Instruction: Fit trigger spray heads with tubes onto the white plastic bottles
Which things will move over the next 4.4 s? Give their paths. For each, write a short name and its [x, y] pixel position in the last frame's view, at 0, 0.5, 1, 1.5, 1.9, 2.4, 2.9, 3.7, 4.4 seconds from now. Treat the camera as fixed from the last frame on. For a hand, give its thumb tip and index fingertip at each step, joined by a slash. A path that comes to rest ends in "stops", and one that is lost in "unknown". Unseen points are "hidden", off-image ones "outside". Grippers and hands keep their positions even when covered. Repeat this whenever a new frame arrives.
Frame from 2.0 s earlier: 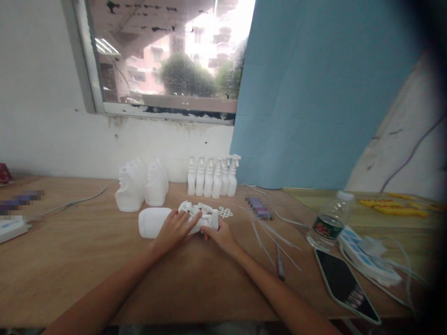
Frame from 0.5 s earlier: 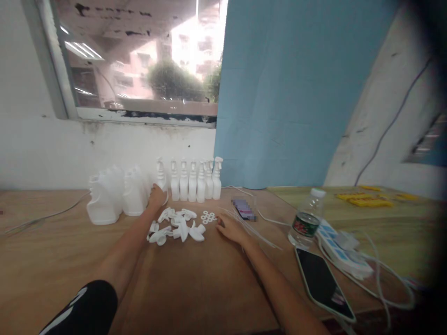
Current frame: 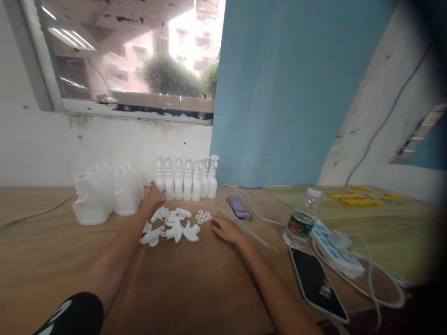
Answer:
pile of white trigger spray heads: [171, 226] [168, 228] [162, 245] [164, 251] stops
white trigger spray head: hidden hidden hidden hidden hidden [167, 211] [168, 229] [167, 232] [167, 235]
right hand: [214, 228]/[212, 226] [185, 217]/[184, 209] [172, 238]/[172, 227] unknown

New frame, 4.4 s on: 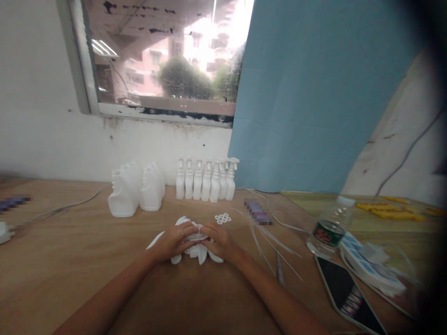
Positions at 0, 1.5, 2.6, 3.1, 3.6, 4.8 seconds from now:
white trigger spray head: [196, 233] [187, 222] [192, 228] stops
thin translucent dip tube: hidden [254, 203] [235, 198] [232, 197] hidden [235, 195]
left hand: [197, 241]/[202, 233] [192, 226]/[189, 217] [196, 232]/[192, 228] [196, 234]/[192, 229] stops
right hand: [200, 240]/[197, 233] [258, 209]/[258, 211] [228, 218]/[228, 220] [221, 207]/[222, 211] [223, 207]/[222, 211] [228, 207]/[227, 210]

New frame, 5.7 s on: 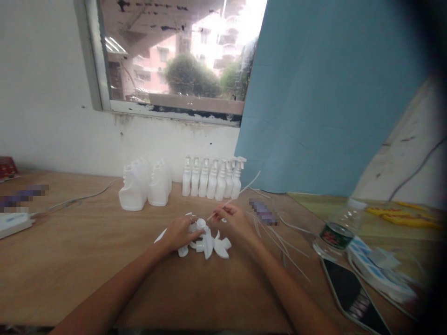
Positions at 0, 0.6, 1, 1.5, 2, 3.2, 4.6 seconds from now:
white plastic bottle: [131, 194] [131, 194] [131, 194] [131, 194] [131, 194] hidden [188, 209]
white trigger spray head: [200, 227] [201, 227] [201, 229] [204, 230] [204, 225] [265, 199] [243, 209]
thin translucent dip tube: [236, 195] [238, 207] [232, 219] [232, 219] [203, 207] [247, 198] [225, 209]
right hand: [217, 208]/[215, 211] [213, 219]/[210, 225] [209, 224]/[206, 228] [211, 224]/[211, 231] [220, 221]/[216, 207] [269, 200]/[262, 200] [239, 213]/[237, 206]

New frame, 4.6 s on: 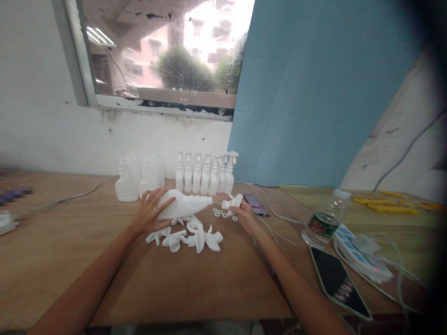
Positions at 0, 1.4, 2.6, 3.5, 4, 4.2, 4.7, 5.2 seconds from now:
white plastic bottle: [178, 205] [187, 214] [186, 214] [186, 214] [185, 210] [165, 213] [161, 218] [160, 213]
white trigger spray head: [233, 202] [228, 208] [227, 208] [228, 208] [225, 207] [214, 208] [208, 213] [207, 217]
left hand: [170, 217]/[176, 199] [177, 226]/[185, 205] [177, 226]/[185, 205] [176, 226]/[178, 212] [182, 224]/[185, 203] [191, 226]/[197, 205] [191, 230]/[197, 201] [186, 227]/[194, 208]
right hand: [230, 206]/[228, 200] [220, 211]/[224, 204] [219, 214]/[222, 202] [220, 211]/[223, 218] [217, 208]/[221, 221] [206, 209]/[211, 222] [198, 216]/[204, 225] [194, 220]/[194, 221]

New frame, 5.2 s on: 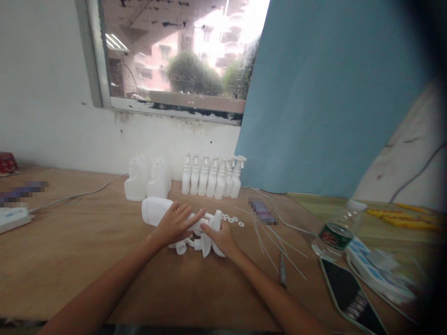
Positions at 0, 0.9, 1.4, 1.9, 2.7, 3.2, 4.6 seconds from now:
white plastic bottle: [168, 215] [199, 200] [252, 186] [250, 191] [243, 190] stops
white trigger spray head: [215, 221] [236, 189] [278, 183] [268, 182] [253, 168] stops
white trigger spray head: [162, 240] [162, 240] [162, 240] [162, 240] [162, 240] [166, 236] [197, 231]
left hand: [194, 230]/[202, 211] [186, 211]/[187, 201] [193, 222]/[197, 216] [188, 221]/[190, 221] [184, 216]/[183, 216] [173, 232]/[175, 226] [198, 216]/[200, 227]
right hand: [202, 224]/[202, 225] [223, 205]/[217, 202] [245, 189]/[262, 182] [246, 197]/[257, 188] [245, 198]/[247, 195] [245, 222]/[244, 224] [203, 232]/[196, 226]

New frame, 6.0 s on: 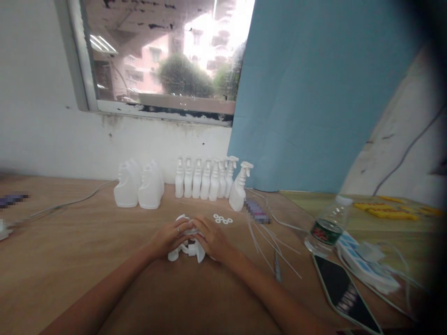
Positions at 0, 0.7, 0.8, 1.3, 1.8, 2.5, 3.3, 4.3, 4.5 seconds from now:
white trigger spray head: [190, 232] [183, 222] [183, 224] [182, 222] [182, 222] [188, 227] [191, 230] [200, 228] [191, 223]
thin translucent dip tube: hidden hidden hidden [267, 209] [262, 186] [227, 199] [225, 202] [208, 205] [190, 202]
left hand: [190, 236]/[195, 227] [187, 227]/[185, 220] [187, 227]/[186, 221] [186, 226]/[186, 219] [186, 224]/[186, 215] [191, 231]/[191, 221] [195, 236]/[194, 226] [204, 229]/[201, 227] [195, 221]/[193, 216]
right hand: [196, 234]/[190, 223] [261, 222]/[262, 222] [269, 228]/[267, 226] [266, 227]/[265, 225] [250, 199]/[253, 198] [217, 217]/[219, 221] [199, 219]/[199, 224] [208, 218]/[206, 217] [207, 229]/[196, 219]

